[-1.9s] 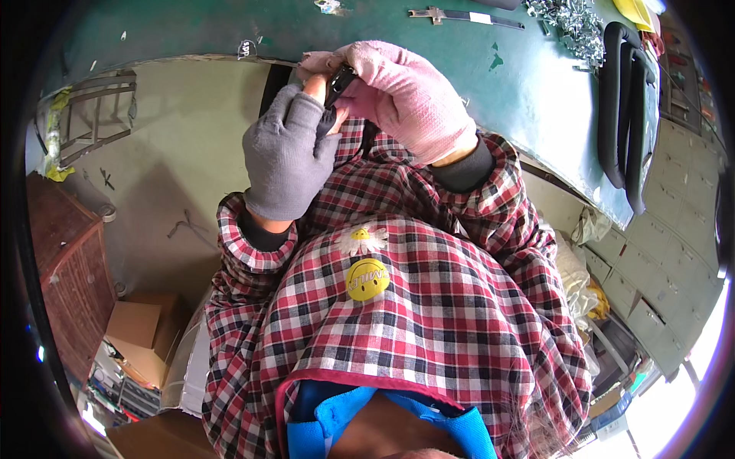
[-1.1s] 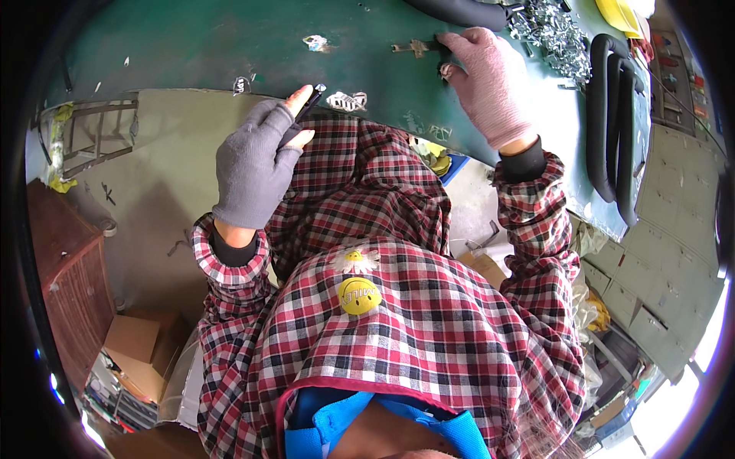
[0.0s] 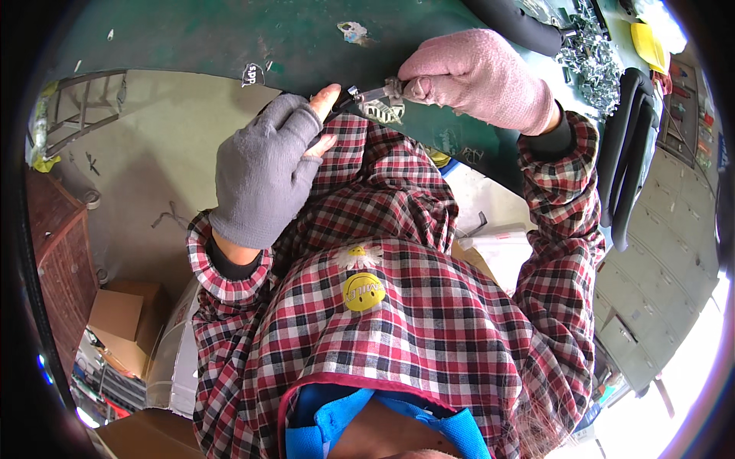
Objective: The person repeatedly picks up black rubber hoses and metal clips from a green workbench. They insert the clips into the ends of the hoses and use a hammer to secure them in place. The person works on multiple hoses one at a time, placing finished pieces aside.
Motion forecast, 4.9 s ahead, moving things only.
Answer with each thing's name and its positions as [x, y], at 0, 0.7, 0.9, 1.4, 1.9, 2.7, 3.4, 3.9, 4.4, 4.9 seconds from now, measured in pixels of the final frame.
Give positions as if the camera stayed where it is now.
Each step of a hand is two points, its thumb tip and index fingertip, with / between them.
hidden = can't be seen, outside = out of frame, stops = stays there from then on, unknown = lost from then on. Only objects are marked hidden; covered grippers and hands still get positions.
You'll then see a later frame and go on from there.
black padded hose: [327, 116] [263, 124] [267, 115] [228, 145] [240, 178] hidden hidden hidden hidden hidden
black padded hose: [500, 16] [500, 16] [500, 16] [500, 16] [500, 16] outside [91, 189] [232, 219] [246, 117] [248, 116]
flat metal insertion tool with white label: [408, 87] [396, 103] [391, 102] [475, 69] [484, 40] stops
small metal clip: hidden hidden hidden hidden hidden hidden hidden hidden [326, 111] [288, 123]
left hand: [323, 136]/[336, 85] [321, 156]/[343, 105] [318, 149]/[343, 98] [218, 157]/[223, 110] unknown
right hand: [412, 95]/[405, 83] [393, 109]/[405, 99] [386, 102]/[400, 98] [462, 62]/[472, 62] [315, 171]/[307, 140] outside [415, 103]/[250, 155] [531, 41]/[534, 40] [342, 113]/[335, 102] [305, 117]/[267, 107]

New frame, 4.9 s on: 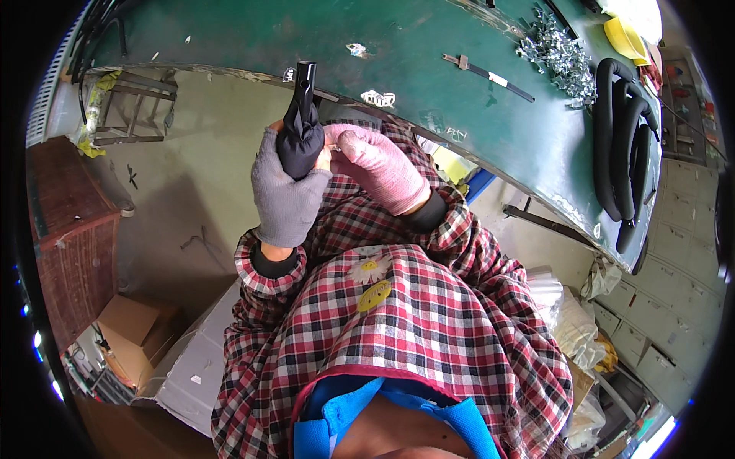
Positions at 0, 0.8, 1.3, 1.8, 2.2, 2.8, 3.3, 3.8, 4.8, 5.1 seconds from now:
black padded hose: [299, 140] [323, 153] [339, 164] [345, 161] [363, 153] [347, 145] [339, 133] [339, 129] [342, 155] [347, 154]
flat metal insertion tool with white label: [490, 76] [490, 76] [490, 76] [490, 76] [490, 76] [484, 78] [486, 107] [494, 123] [440, 105] [440, 107]
small metal clip: [333, 148] [369, 82] [375, 95] [374, 98] [406, 100] [385, 92] [380, 90] [384, 89] [395, 112] [397, 114]
left hand: [328, 151]/[304, 124] [342, 158]/[325, 114] [351, 167]/[340, 124] [357, 164]/[341, 123] [358, 160]/[367, 116] [352, 158]/[350, 113] [347, 142]/[346, 100] [351, 137]/[353, 96] [344, 168]/[361, 115] [348, 168]/[364, 117]
right hand: [348, 140]/[315, 135] [390, 60]/[362, 75] [386, 70]/[360, 88] [379, 74]/[352, 84] [439, 70]/[416, 78] [470, 62]/[471, 47] [492, 108]/[490, 100] [489, 114]/[487, 106] [426, 104]/[444, 113] [428, 105]/[450, 117]

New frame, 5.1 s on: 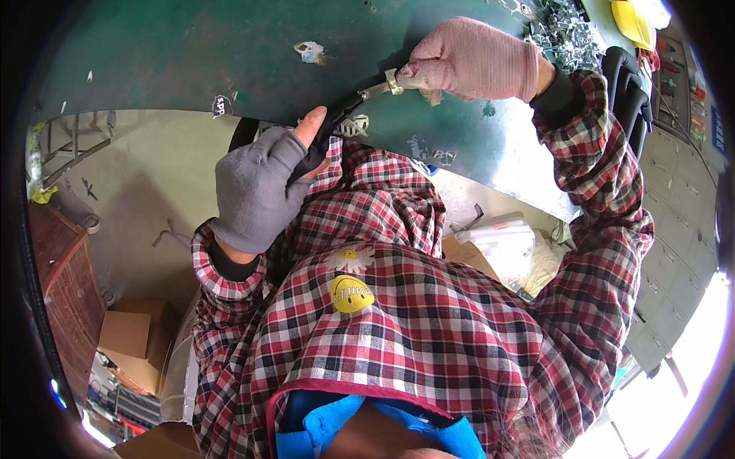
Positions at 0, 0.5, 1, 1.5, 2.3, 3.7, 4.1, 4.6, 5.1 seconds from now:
black padded hose: [310, 156] [312, 153] [307, 137] [302, 152] [200, 168] [219, 105] [225, 125] [274, 116] [284, 122]
flat metal insertion tool with white label: [411, 76] [400, 77] [386, 68] [376, 85] [386, 83] [409, 39] [376, 69] [353, 81] [347, 87]
left hand: [312, 159]/[325, 105] [315, 153]/[327, 103] [312, 138]/[324, 94] [301, 156]/[317, 109] [183, 241]/[174, 218] [245, 108]/[233, 69] [242, 122]/[244, 89] [265, 135]/[284, 85] [270, 148]/[289, 95]
right hand: [399, 80]/[424, 90] [382, 87]/[419, 100] [370, 78]/[402, 85] [383, 81]/[412, 80] [411, 89]/[384, 72] [426, 54]/[413, 45] [391, 72]/[387, 67] [366, 74]/[369, 72] [358, 87]/[372, 82]

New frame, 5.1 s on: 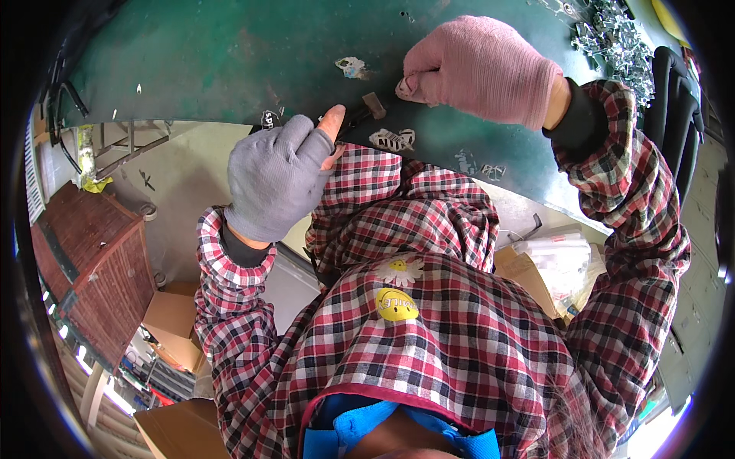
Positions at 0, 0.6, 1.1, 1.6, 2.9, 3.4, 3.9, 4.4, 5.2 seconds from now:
black padded hose: [339, 129] [307, 147] [293, 167] [317, 162] [287, 182] [311, 182] [308, 150] [290, 181] [301, 177]
flat metal insertion tool with white label: [402, 92] [435, 98] [384, 102] [383, 119] [374, 141] [388, 136] [370, 121] [441, 111] [384, 127]
left hand: [326, 153]/[342, 102] [299, 159]/[313, 119] [275, 172]/[299, 130] [296, 165]/[323, 125] [284, 184]/[298, 144] [290, 183]/[322, 141] [296, 153]/[314, 117] [294, 175]/[291, 141] [291, 182]/[312, 137]
right hand: [412, 93]/[426, 87] [452, 96]/[455, 90] [419, 100]/[432, 98] [417, 113]/[430, 111] [408, 142]/[401, 127] [418, 149]/[408, 130] [394, 114]/[386, 105] [465, 119]/[458, 112] [426, 123]/[430, 122]

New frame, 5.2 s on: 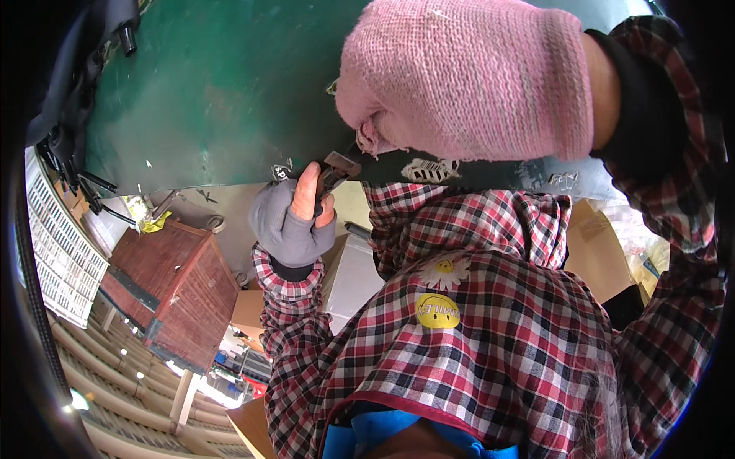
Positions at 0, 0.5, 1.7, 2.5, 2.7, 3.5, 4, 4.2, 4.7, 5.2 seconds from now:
black padded hose: [322, 193] [343, 153] [263, 222] [253, 211] [253, 202] [318, 115] [339, 121] [353, 119] [336, 88] [246, 205]
flat metal insertion tool with white label: [358, 149] [381, 115] outside outside outside [358, 69] [365, 87] [377, 90] [389, 54] [375, 13]
left hand: [319, 194]/[314, 156] [333, 158]/[334, 126] [270, 297]/[260, 303] [257, 286]/[243, 290] [242, 254]/[217, 252] [325, 120]/[302, 96] [335, 131]/[315, 100] [338, 128]/[328, 111] [325, 101]/[315, 85] [256, 269]/[241, 276]
right hand: [404, 133]/[420, 119] [409, 100]/[414, 99] outside outside outside [373, 62]/[364, 63] [371, 81]/[381, 83] [379, 86]/[388, 84] [362, 64]/[369, 53] outside

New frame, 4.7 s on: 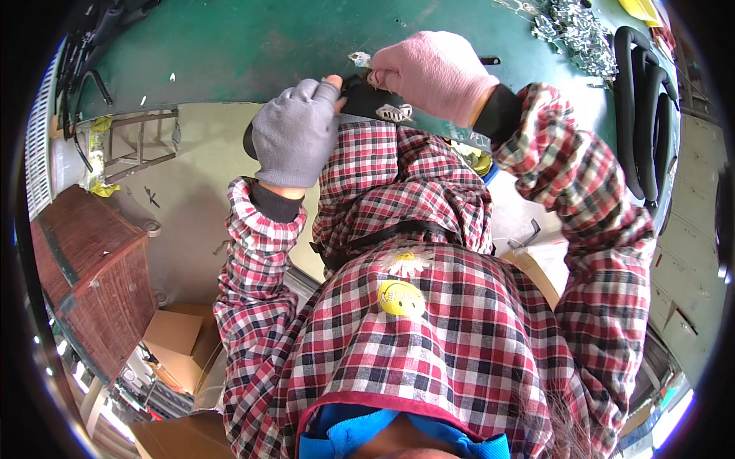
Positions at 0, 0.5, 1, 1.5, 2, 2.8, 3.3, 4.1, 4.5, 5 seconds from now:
black padded hose: [348, 92] [230, 165] [228, 172] [263, 157] [295, 156] [308, 153] [280, 154] [276, 168] [272, 183] [264, 225]
flat metal insertion tool with white label: [408, 71] [424, 34] [426, 34] [428, 26] [528, 7] [576, 80] [533, 133] stops
thin T-shaped metal tool: hidden hidden hidden [681, 159] [681, 159] [681, 159] [681, 159] [681, 159] [704, 180] hidden
left hand: [334, 101]/[332, 83] [211, 241]/[194, 242] [215, 255]/[196, 256] [219, 203]/[209, 201] [265, 158]/[266, 139] [274, 101]/[289, 106] [286, 89]/[282, 66] [295, 153]/[295, 119] [283, 175]/[273, 146] [279, 237]/[263, 222]
right hand: [380, 77]/[383, 74] [427, 40]/[422, 25] [430, 36]/[425, 21] [419, 36]/[422, 29] outside [579, 71]/[560, 74] [702, 212]/[700, 199] [679, 176]/[681, 179] [670, 144]/[670, 147] unknown

